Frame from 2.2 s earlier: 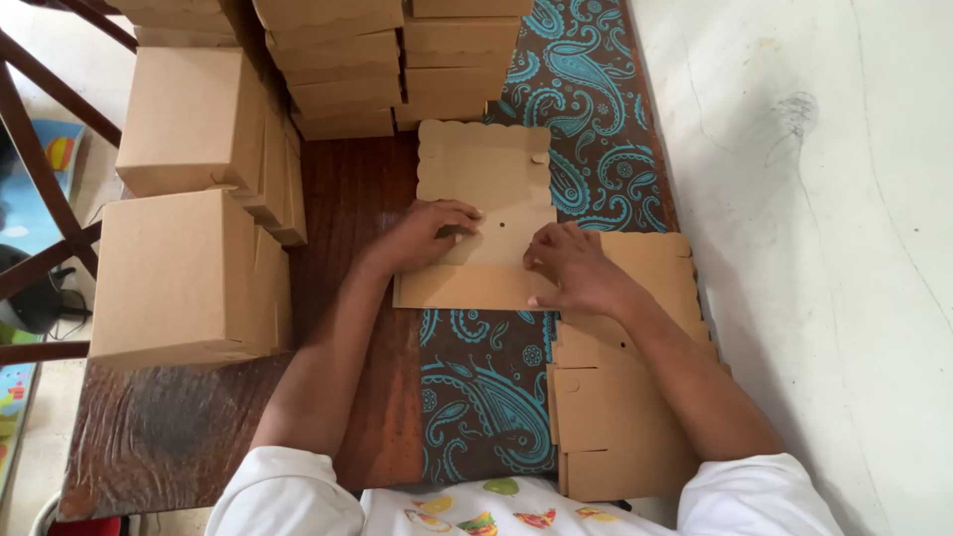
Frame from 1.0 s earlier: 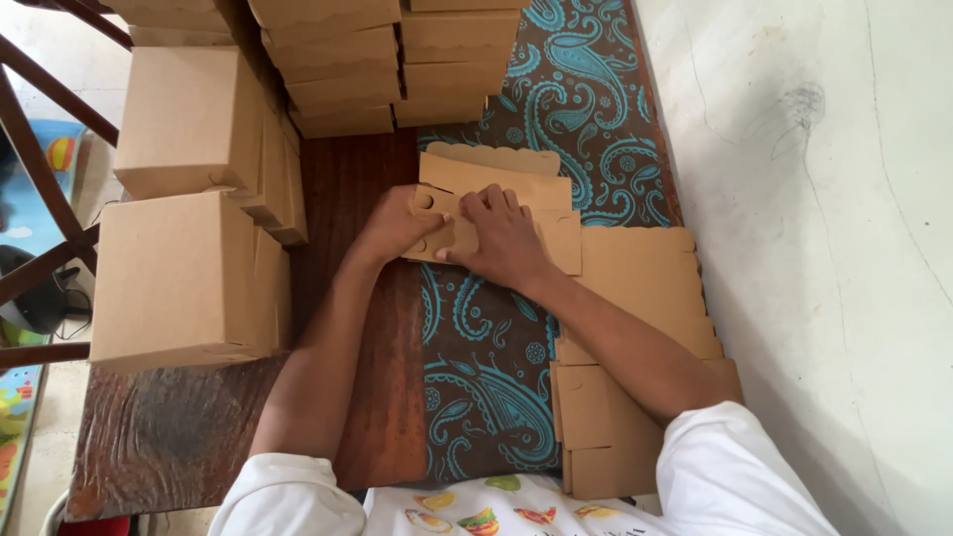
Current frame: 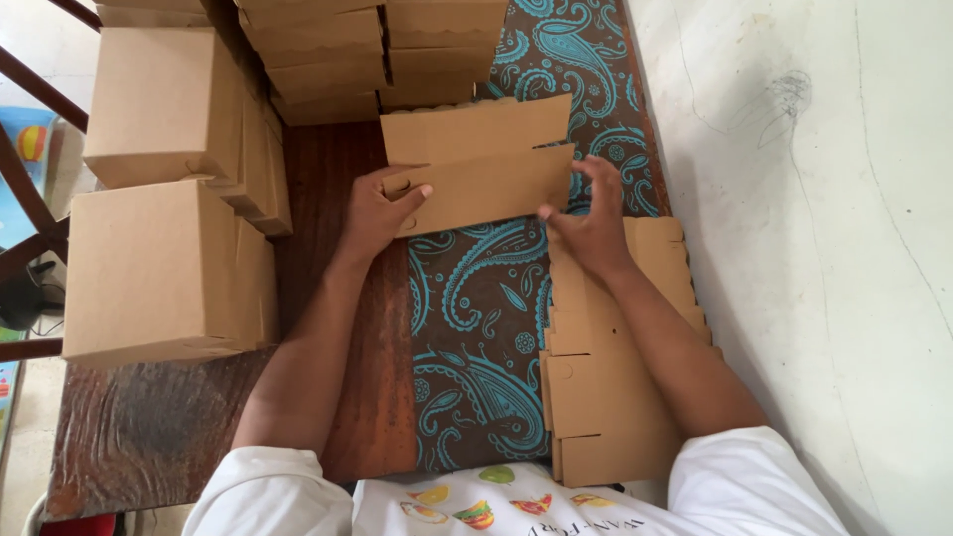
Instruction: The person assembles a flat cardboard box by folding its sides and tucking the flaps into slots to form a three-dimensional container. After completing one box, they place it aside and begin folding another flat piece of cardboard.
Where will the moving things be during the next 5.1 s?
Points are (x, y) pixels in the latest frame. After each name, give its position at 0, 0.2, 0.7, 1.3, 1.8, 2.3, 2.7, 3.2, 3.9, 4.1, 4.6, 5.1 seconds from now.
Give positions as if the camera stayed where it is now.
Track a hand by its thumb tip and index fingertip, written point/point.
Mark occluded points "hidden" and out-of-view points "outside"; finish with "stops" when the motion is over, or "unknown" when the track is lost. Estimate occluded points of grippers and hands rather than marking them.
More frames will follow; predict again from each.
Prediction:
brown cardboard box blank: (479, 168) (488, 168) (490, 221) (488, 280) (484, 278) (482, 278) (479, 271) stops
left hand: (434, 188)/(432, 174) (441, 199)/(440, 186) (342, 168)/(413, 238) (466, 227)/(461, 189) (462, 237)/(455, 189) (465, 231)/(454, 189) (447, 203)/(406, 160) (443, 202)/(434, 177) (440, 203)/(416, 164) (441, 204)/(412, 160) (500, 228)/(500, 202) (513, 192)/(525, 152)
right hand: (537, 211)/(574, 166) (590, 186)/(593, 152) (618, 188)/(565, 196) (569, 234)/(540, 235) (518, 177)/(530, 149) (527, 180)/(519, 147) (502, 205)/(493, 167) (499, 205)/(490, 170) (502, 192)/(510, 152) (504, 195)/(513, 146) (511, 174)/(515, 159) (516, 187)/(520, 190)

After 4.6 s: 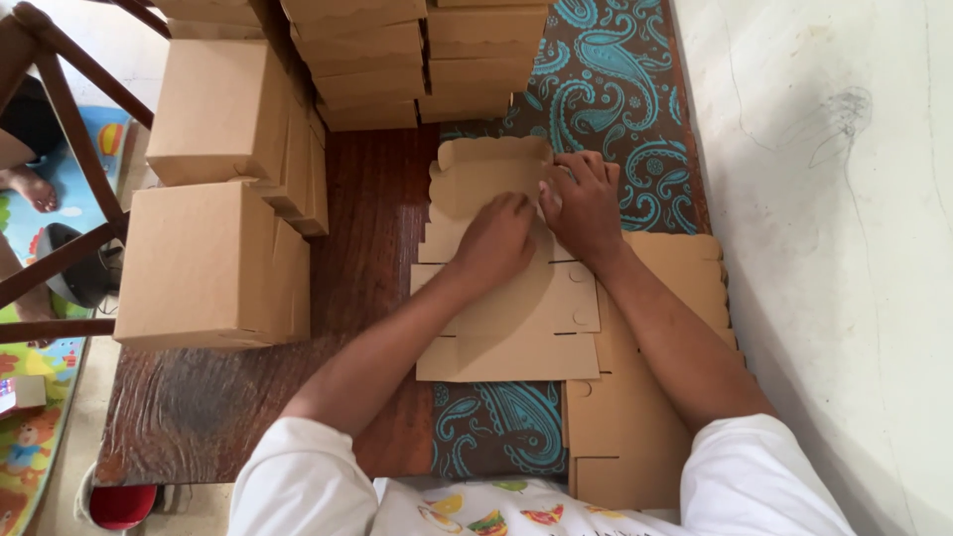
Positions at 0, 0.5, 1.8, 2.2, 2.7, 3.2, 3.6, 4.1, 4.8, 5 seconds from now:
left hand: (529, 237)/(531, 212) (544, 201)/(558, 162) (555, 212)/(554, 173) (552, 214)/(557, 172) (555, 217)/(559, 175) (554, 208)/(560, 173) (555, 209)/(562, 179) (548, 203)/(558, 171) (530, 183)/(538, 164) (468, 169)/(462, 148)
right hand: (543, 183)/(547, 169) (547, 197)/(551, 200) (566, 174)/(562, 150) (564, 177)/(560, 150) (560, 173)/(563, 152) (559, 174)/(560, 162) (561, 176)/(560, 159) stops

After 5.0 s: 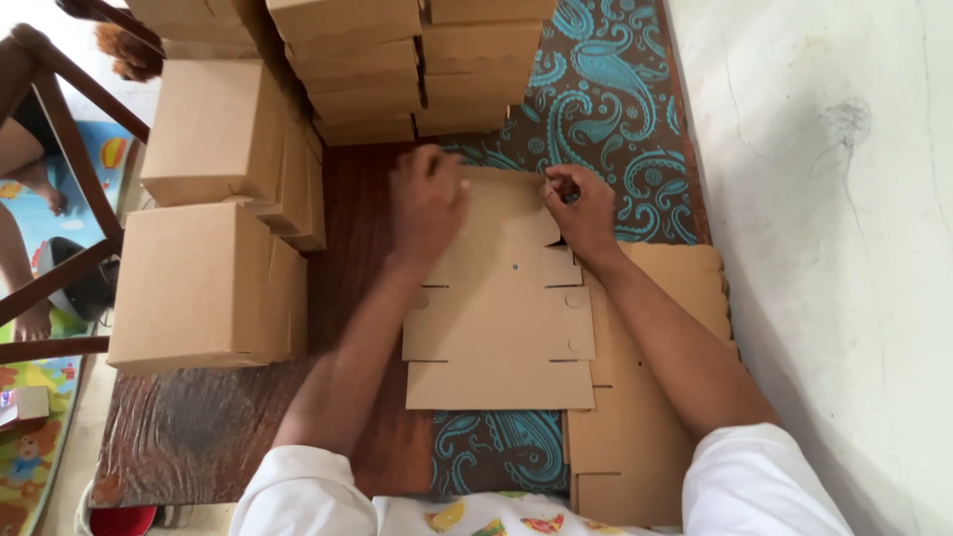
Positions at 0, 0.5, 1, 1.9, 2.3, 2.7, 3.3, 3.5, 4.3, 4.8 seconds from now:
left hand: (463, 186)/(457, 164) (448, 199)/(440, 201) (432, 199)/(440, 191) (437, 189)/(436, 175) (438, 191)/(435, 177) (433, 190)/(432, 177) (436, 191)/(433, 178) (436, 192)/(429, 177) (441, 195)/(438, 192) (449, 193)/(442, 198)
right hand: (554, 188)/(550, 171) (539, 189)/(539, 156) (458, 221)/(455, 192) (456, 231)/(451, 201) (456, 234)/(452, 185) (453, 240)/(443, 195) (457, 242)/(450, 192) (458, 242)/(451, 193) (460, 235)/(459, 190) (455, 234)/(452, 200)

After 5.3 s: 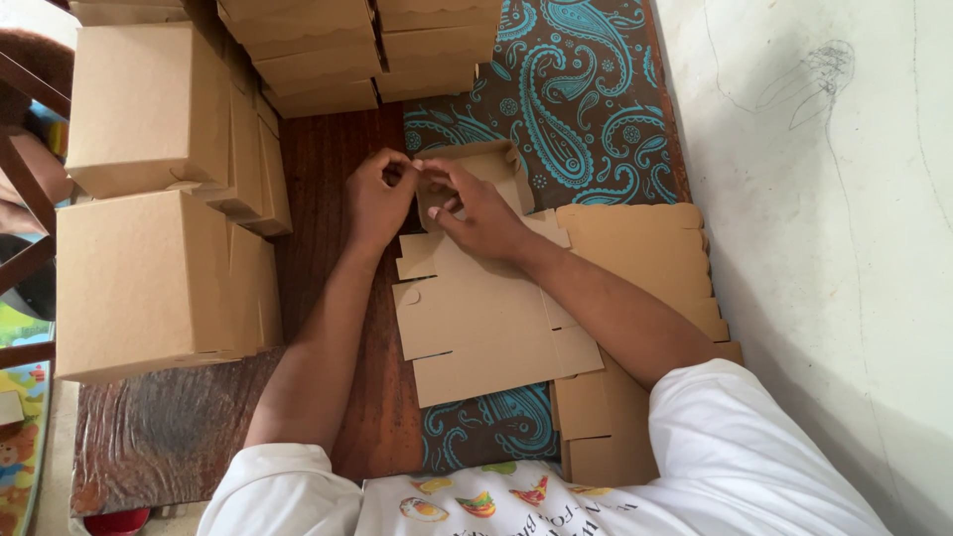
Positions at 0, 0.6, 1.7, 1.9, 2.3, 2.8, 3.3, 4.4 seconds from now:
brown cardboard box blank: (487, 274) (476, 246) (473, 223) stops
left hand: (415, 161)/(412, 171) (408, 156)/(401, 163) (403, 196)/(398, 182) (403, 198)/(400, 187) stops
right hand: (427, 208)/(422, 157) (465, 152)/(460, 129) (443, 199)/(433, 165) (444, 202)/(434, 166) (444, 203)/(434, 166) (444, 204)/(434, 167) (445, 204)/(434, 167) (446, 206)/(424, 160)

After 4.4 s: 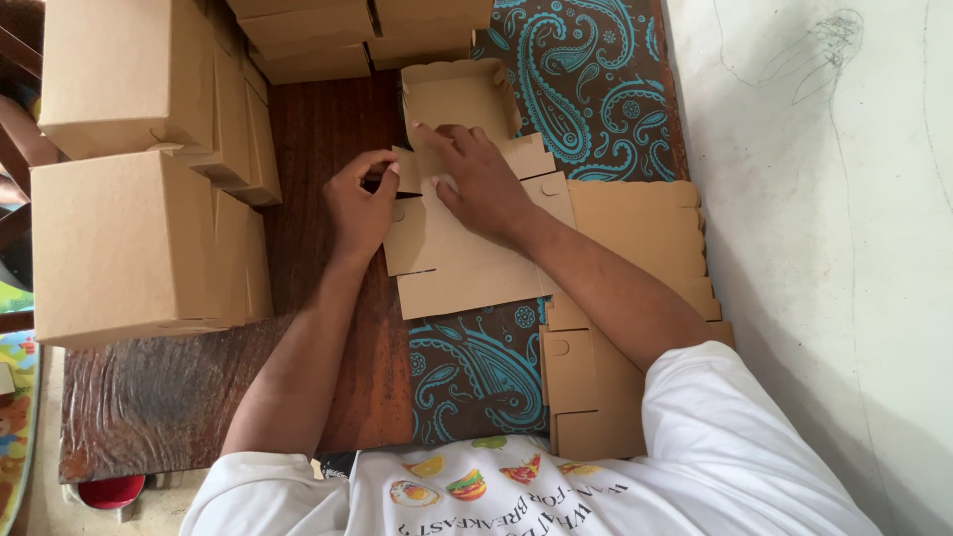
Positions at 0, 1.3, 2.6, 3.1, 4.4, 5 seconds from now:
left hand: (393, 168)/(397, 157) (390, 170)/(396, 153) (433, 5)/outside (421, 67)/(406, 38) (299, 59)/(204, 3) (348, 133)/(261, 89)

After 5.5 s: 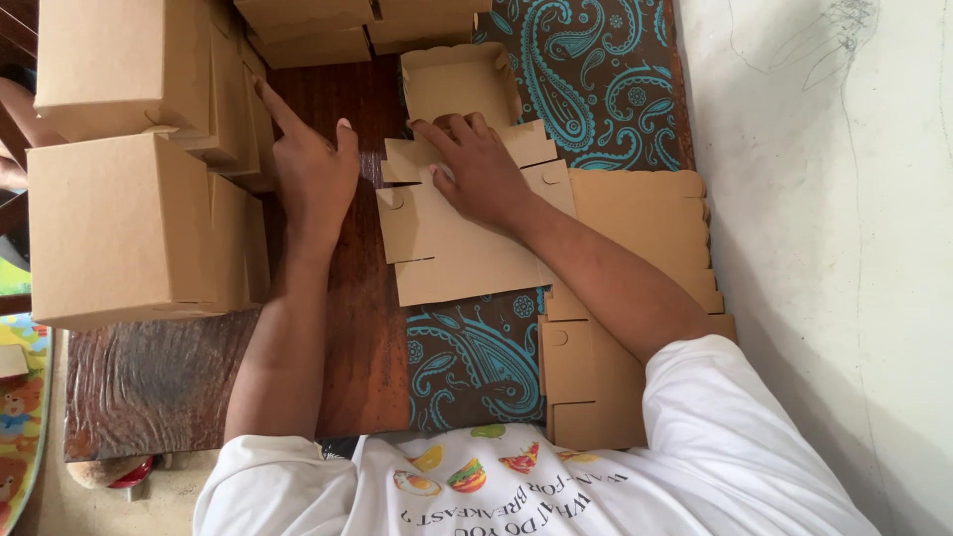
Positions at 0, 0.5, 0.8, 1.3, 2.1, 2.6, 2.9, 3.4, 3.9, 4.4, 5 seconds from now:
left hand: (339, 124)/(256, 83) (325, 124)/(238, 83) (310, 119)/(211, 85) (391, 155)/(380, 122) (396, 174)/(396, 151) (409, 140)/(409, 133) (412, 145)/(417, 131) (415, 158)/(413, 127) (415, 155)/(411, 128) (399, 136)/(396, 115) (428, 175)/(420, 179)
right hand: (436, 167)/(413, 124) (435, 168)/(414, 125) (436, 168)/(415, 127) (436, 169)/(414, 126) (443, 157)/(433, 131) (436, 164)/(424, 126) (440, 170)/(404, 113) (431, 159)/(420, 121) (429, 174)/(426, 167) (429, 170)/(417, 151) (426, 152)/(408, 127)

